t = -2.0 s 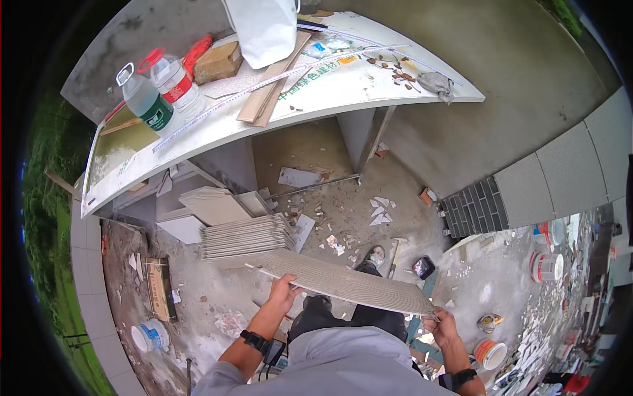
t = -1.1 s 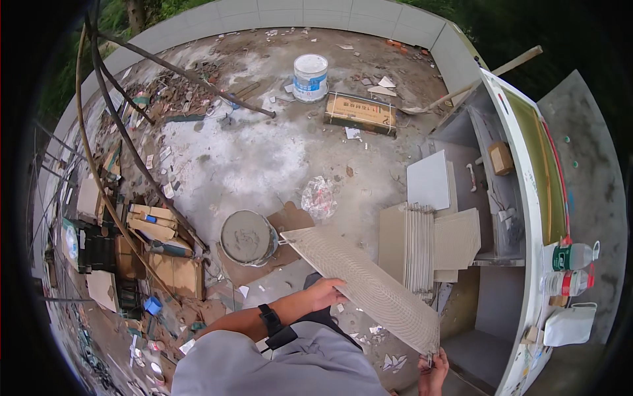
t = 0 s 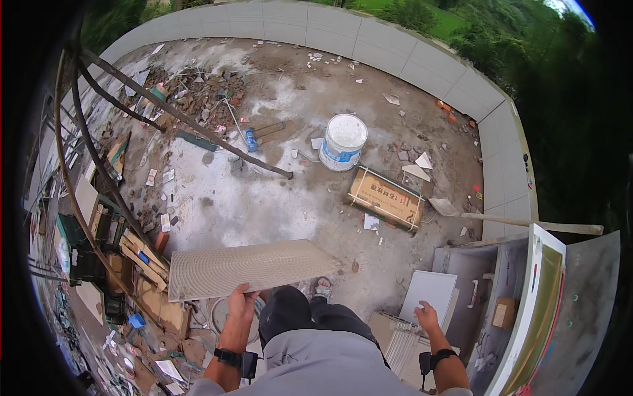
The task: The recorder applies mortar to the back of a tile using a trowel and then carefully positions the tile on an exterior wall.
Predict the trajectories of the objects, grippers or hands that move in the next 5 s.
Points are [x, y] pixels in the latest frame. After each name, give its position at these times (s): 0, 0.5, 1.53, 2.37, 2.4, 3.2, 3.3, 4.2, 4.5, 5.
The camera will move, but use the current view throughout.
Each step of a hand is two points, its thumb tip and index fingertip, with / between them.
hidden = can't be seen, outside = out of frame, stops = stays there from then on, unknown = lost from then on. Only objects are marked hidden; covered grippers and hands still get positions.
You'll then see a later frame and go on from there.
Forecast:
large beige tile with ribbed back and metal clips: [252, 268] [241, 232] [295, 205] [319, 286] [319, 292] [278, 395] outside outside outside outside
white lidded bucket with blue label: [343, 143] [343, 143] [347, 148] [335, 162] [333, 163] [189, 267] [180, 284] [205, 374] [206, 376] [224, 378]
left hand: [246, 286]/[246, 279] [234, 240]/[231, 237] [296, 207]/[293, 216] [348, 288]/[344, 292] [350, 294]/[346, 298] outside outside outside outside outside
right hand: [417, 309]/[418, 305] [401, 180]/[401, 176] [360, 125]/[355, 125] [335, 133]/[335, 130] [332, 134]/[332, 131] [163, 251]/[163, 245] [150, 271]/[151, 266] [194, 367]/[198, 365] [211, 373]/[216, 372] [245, 386]/[250, 380]

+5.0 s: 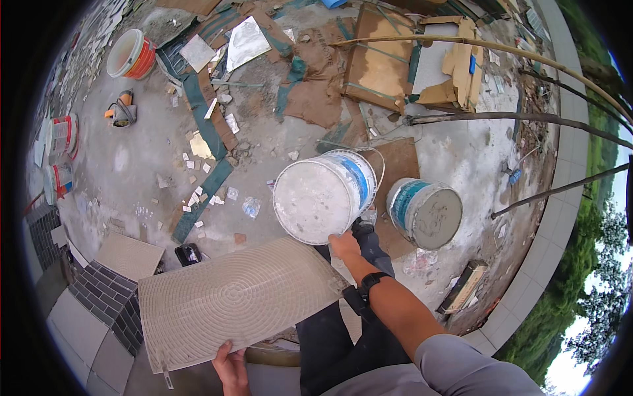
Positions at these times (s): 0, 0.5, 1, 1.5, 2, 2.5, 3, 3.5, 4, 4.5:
large beige tile with ribbed back and metal clips: [239, 300] [242, 305] [230, 311] [213, 308] [264, 219] [318, 186] [325, 181] stops
white lidded bucket with blue label: [323, 196] [348, 196] [324, 204] [329, 137] stops
trowel with red handle: [372, 270] [372, 270] [372, 270] [372, 270] [372, 270] [372, 270] [372, 270] [372, 270] [377, 282] [456, 295]
left hand: [229, 346]/[215, 329] [239, 349]/[226, 333] [231, 354]/[219, 338] [203, 359]/[190, 338] [241, 278]/[233, 255] [290, 228]/[288, 220] [286, 285]/[285, 265] [292, 311]/[294, 306] [306, 314]/[308, 309] [311, 315]/[308, 294]
right hand: [334, 242]/[341, 242] [368, 235]/[361, 232] [325, 241]/[325, 254] [376, 229]/[378, 231] [381, 212]/[373, 216] [401, 199]/[402, 203] [350, 299]/[353, 287] [349, 276]/[352, 274] [372, 280]/[369, 281] [446, 311]/[449, 310]

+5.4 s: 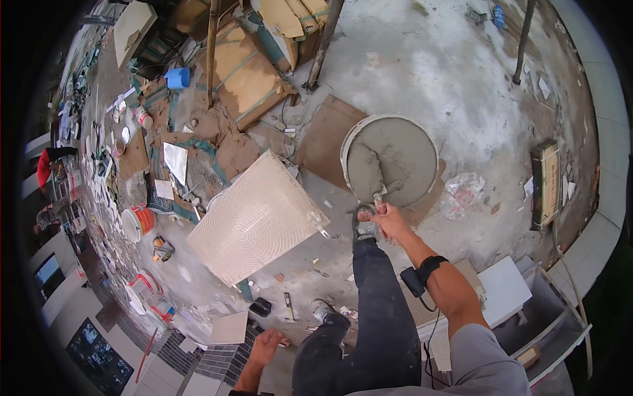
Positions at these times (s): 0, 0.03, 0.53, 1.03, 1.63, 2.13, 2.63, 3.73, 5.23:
trowel with red handle: [377, 190] [379, 190] [368, 232] [227, 274] [402, 189] [386, 204] [326, 276] [220, 285] [226, 275]
left hand: [281, 334]/[283, 339] [280, 333]/[282, 339] [278, 337]/[280, 342] [260, 341]/[262, 344] [268, 324]/[272, 327] [266, 340]/[268, 341] [271, 332]/[273, 332] [229, 275]/[238, 267] unknown
right hand: [378, 216]/[382, 212] [375, 219]/[378, 217] [386, 251]/[394, 238] [277, 283]/[275, 270] [436, 208]/[441, 200] [396, 227]/[398, 225] [369, 285]/[380, 280] [251, 280]/[261, 276] [265, 273]/[267, 261]

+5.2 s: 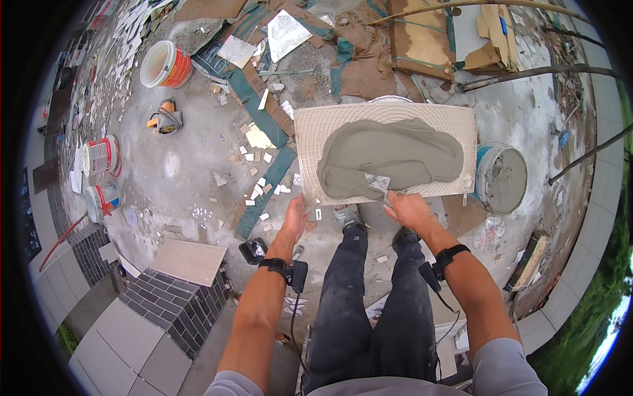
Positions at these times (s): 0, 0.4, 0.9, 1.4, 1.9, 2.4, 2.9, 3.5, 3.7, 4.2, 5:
trowel with red handle: [377, 184] [412, 171] [418, 199] [419, 212] [457, 230] [478, 173] [442, 204] [379, 217] [386, 228] [380, 222] [302, 190]
right hand: [387, 209]/[393, 196] [411, 194]/[421, 193] [424, 215]/[425, 212] [416, 230]/[417, 229] [454, 249]/[455, 250] [484, 189]/[484, 187] [443, 223]/[441, 224] [388, 236]/[392, 234] [397, 246]/[401, 242] [394, 241]/[397, 237] [308, 206]/[317, 206]

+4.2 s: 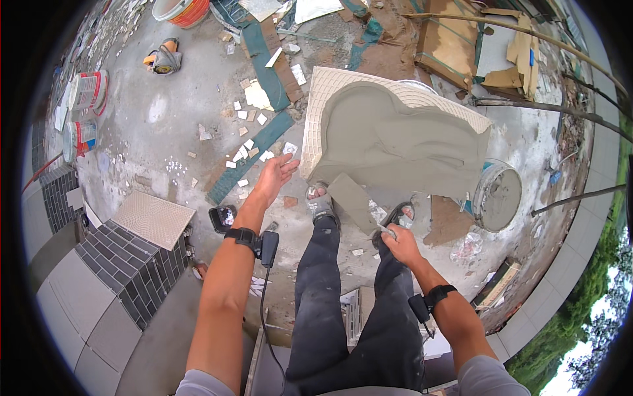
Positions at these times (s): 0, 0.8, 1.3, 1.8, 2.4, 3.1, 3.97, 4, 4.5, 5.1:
trowel with red handle: [373, 212] [297, 159] [328, 129] [358, 135] [364, 197] [375, 151] [397, 145] [409, 147] [442, 168] [487, 158]
left hand: [281, 158]/[291, 155] [281, 176]/[299, 170] [288, 179]/[303, 174] [272, 212]/[284, 209] [260, 233]/[271, 232] [268, 236]/[280, 234] [261, 230]/[271, 227] [261, 229]/[271, 226] [284, 212]/[293, 208] [344, 233]/[348, 229]
right hand: [385, 234]/[388, 231] [301, 177]/[309, 180] [322, 148]/[338, 152] [367, 154]/[380, 151] [375, 222]/[385, 218] [383, 180]/[394, 175] [387, 169]/[399, 173] [399, 169]/[410, 173] [438, 191]/[445, 192] [493, 179]/[496, 179]

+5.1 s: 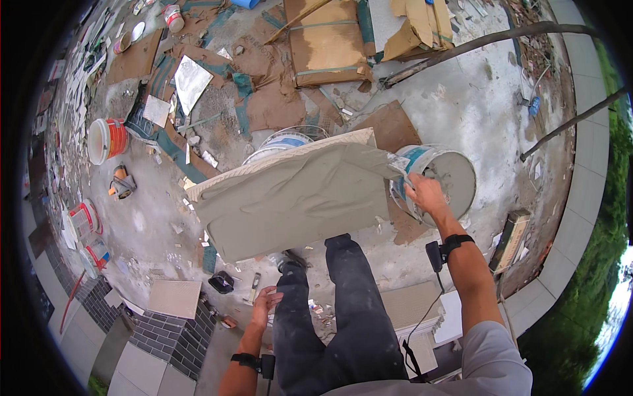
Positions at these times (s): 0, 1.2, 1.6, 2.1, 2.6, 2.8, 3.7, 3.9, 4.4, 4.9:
trowel with red handle: [394, 165] [273, 170] [282, 198] [250, 209] [204, 206] [227, 220] [289, 217] [245, 232] [382, 194] [370, 194]
left hand: [267, 295]/[275, 288] [235, 304]/[243, 298] [214, 308]/[221, 300] [219, 311]/[226, 303] [219, 312]/[228, 307] [224, 310]/[233, 305] [218, 303]/[227, 299] [219, 302]/[228, 297] [229, 303]/[236, 295] [240, 299]/[248, 290]
right hand: [407, 187]/[415, 183] [282, 179]/[287, 189] [290, 210]/[292, 218] [256, 216]/[260, 225] [203, 223]/[217, 215] [229, 241]/[241, 234] [291, 227]/[289, 234] [245, 247]/[253, 245] [378, 208]/[381, 212] [363, 218]/[373, 217]

